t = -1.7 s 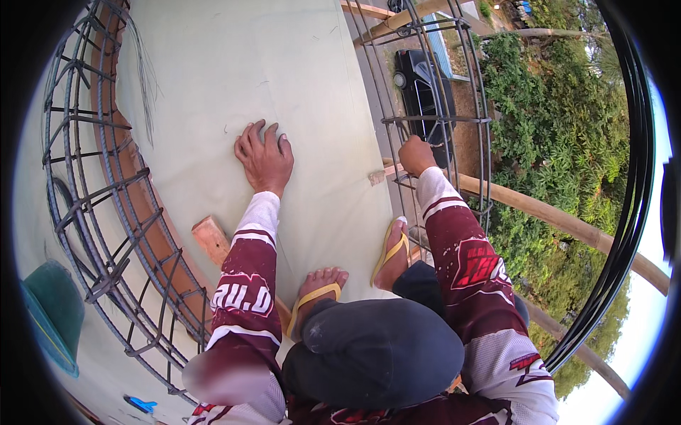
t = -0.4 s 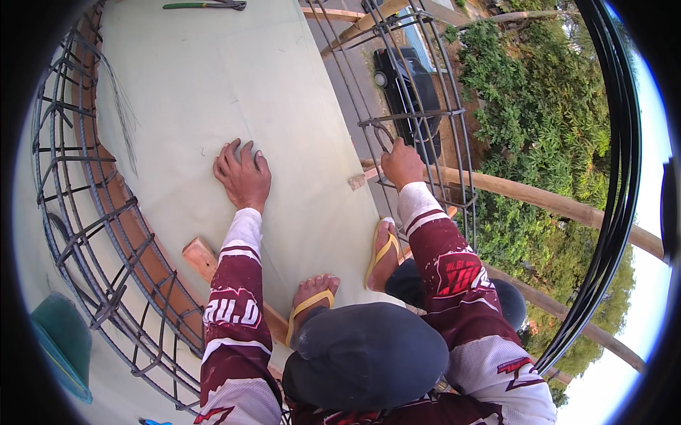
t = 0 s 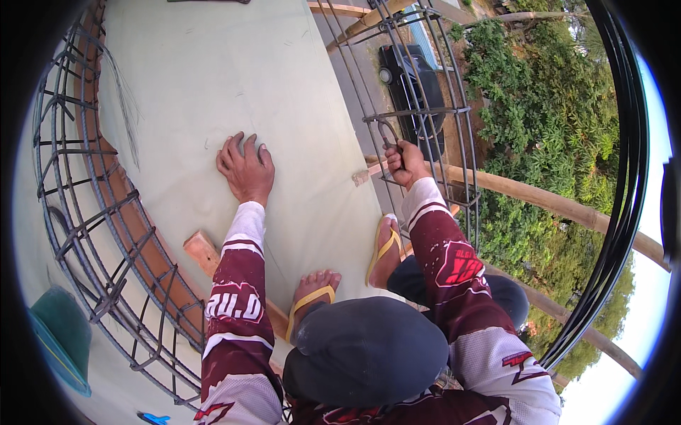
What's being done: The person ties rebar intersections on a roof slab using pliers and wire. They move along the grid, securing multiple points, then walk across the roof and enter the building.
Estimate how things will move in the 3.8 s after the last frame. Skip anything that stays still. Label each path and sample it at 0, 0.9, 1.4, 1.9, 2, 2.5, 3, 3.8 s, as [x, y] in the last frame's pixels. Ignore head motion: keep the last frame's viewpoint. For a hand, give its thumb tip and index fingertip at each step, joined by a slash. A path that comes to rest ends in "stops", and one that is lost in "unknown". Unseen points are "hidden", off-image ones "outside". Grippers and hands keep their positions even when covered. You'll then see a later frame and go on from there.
right hand: [394, 141]/[384, 146] [389, 147]/[391, 150] [377, 147]/[389, 148] [381, 149]/[391, 150] [393, 150]/[401, 154] [385, 149]/[392, 151] [387, 153]/[389, 154] [390, 148]/[389, 153]

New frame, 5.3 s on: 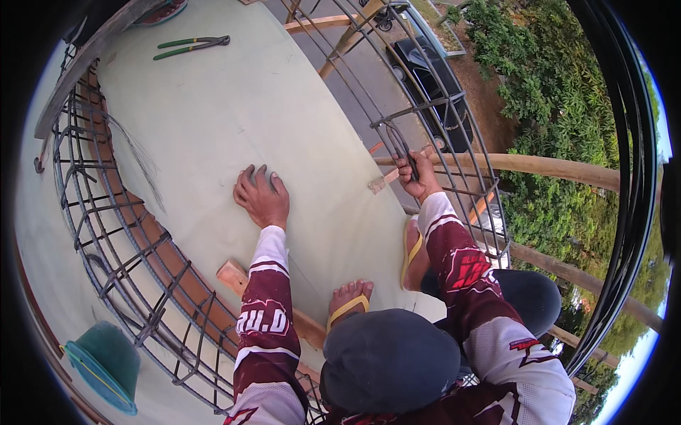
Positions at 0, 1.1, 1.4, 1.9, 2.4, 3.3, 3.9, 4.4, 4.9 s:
dark steel tying pliers: [400, 146] [392, 136] [392, 142] [395, 140] [389, 138] [386, 140] [387, 138] [379, 179] [304, 190]
left hand: [266, 177]/[256, 169] [263, 175]/[255, 168] [265, 173]/[256, 166] [268, 173]/[260, 165] [264, 176]/[255, 168] [264, 176]/[255, 167] [264, 175]/[255, 168] [266, 175]/[255, 167] [252, 188]/[245, 183]
right hand: [398, 149]/[386, 157] [397, 152]/[406, 149] [398, 146]/[391, 152] [395, 148]/[401, 150] [392, 147]/[389, 157] [390, 155]/[403, 154] [388, 150]/[401, 147] [379, 184]/[374, 187] [306, 209]/[299, 200]

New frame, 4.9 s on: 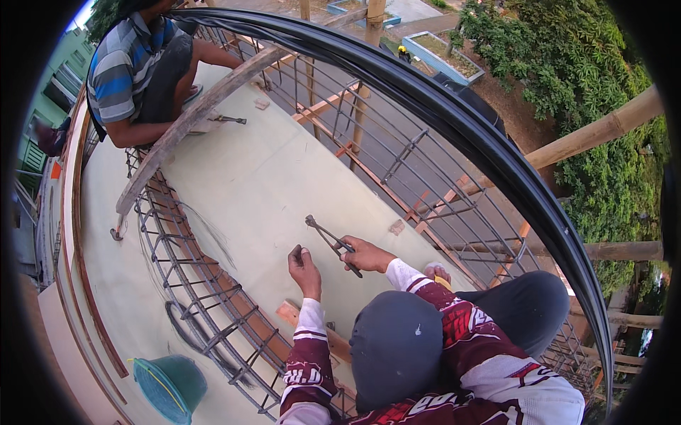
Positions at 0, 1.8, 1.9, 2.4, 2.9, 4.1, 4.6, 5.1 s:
dark steel tying pliers: [332, 241] [321, 265] [321, 265] [321, 265] [321, 265] hidden hidden hidden
left hand: [306, 248]/[302, 245] [300, 242]/[278, 244] [293, 243]/[272, 241] [311, 208]/[295, 190] unknown
right hand: [345, 257]/[340, 252] outside outside outside [641, 157]/[626, 153] [87, 291]/[115, 261] outside/[153, 418] outside

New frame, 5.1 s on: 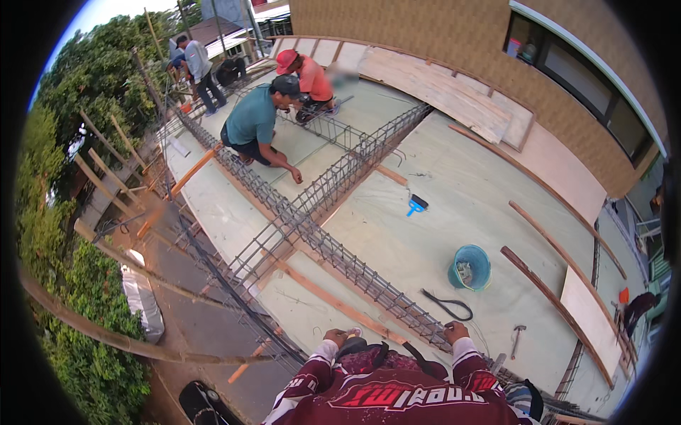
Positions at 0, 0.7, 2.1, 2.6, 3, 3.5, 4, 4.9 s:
left hand: [352, 334]/[349, 334] [338, 287]/[336, 286] [435, 198]/[431, 200] [429, 216]/[423, 218] [434, 197]/[432, 196] [491, 162]/[489, 163] [525, 147]/[524, 148] [573, 180]/[571, 179]
right hand: [446, 332]/[449, 329] [425, 406]/[424, 407] [523, 287]/[522, 288] [502, 270]/[501, 276] [529, 212]/[528, 215] [552, 204]/[551, 208] [545, 213]/[542, 216] [598, 248]/[597, 250]

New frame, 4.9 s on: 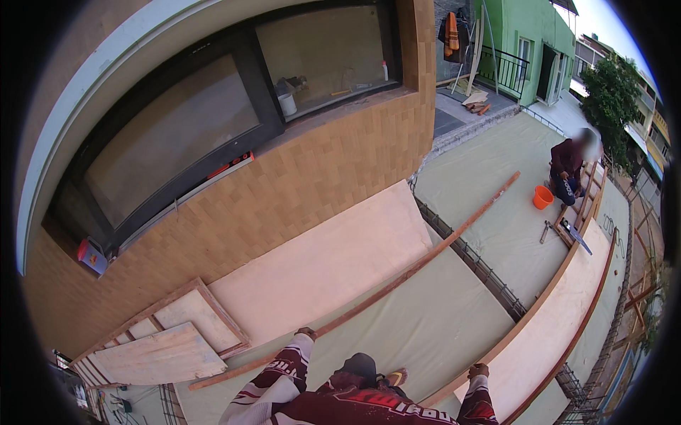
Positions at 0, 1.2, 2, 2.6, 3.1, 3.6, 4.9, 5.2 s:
left hand: [317, 337]/[314, 337] [464, 176]/[462, 177] [463, 203]/[460, 207] [449, 167]/[447, 170] [451, 124]/[449, 126] [452, 139]/[447, 144] [390, 90]/[388, 92] [376, 86]/[374, 89]
right hand: [470, 366]/[471, 367] [495, 289]/[493, 292] [514, 147]/[513, 149] [515, 162]/[514, 164] [498, 144]/[501, 148] [462, 98]/[463, 101] [419, 86]/[418, 86] [378, 67]/[379, 68]

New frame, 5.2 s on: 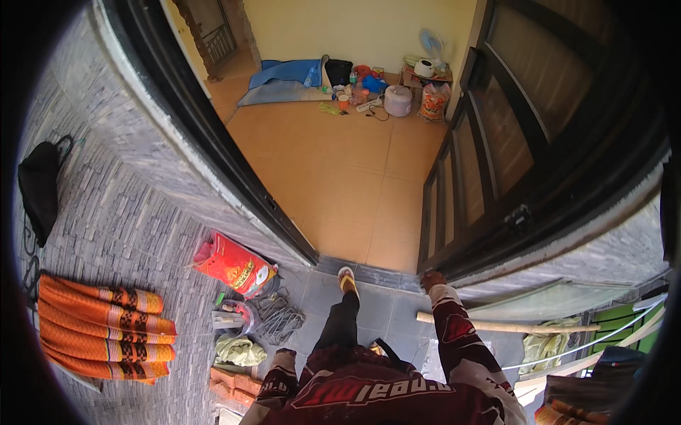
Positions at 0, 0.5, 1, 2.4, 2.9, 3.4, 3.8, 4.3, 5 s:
left hand: [292, 364]/[291, 358] [328, 212]/[326, 215] [302, 200]/[300, 205] [227, 143]/[227, 148] [219, 158]/[220, 163] [177, 175]/[179, 179] [172, 188]/[175, 191] [142, 246]/[143, 249] [127, 249]/[129, 251]
right hand: [420, 277]/[425, 275] [416, 246]/[415, 244] [406, 148]/[406, 147] [254, 88]/[256, 89] [221, 105]/[224, 105] [192, 124]/[194, 124] [127, 175]/[127, 175] [137, 181]/[139, 181] [94, 230]/[97, 231]

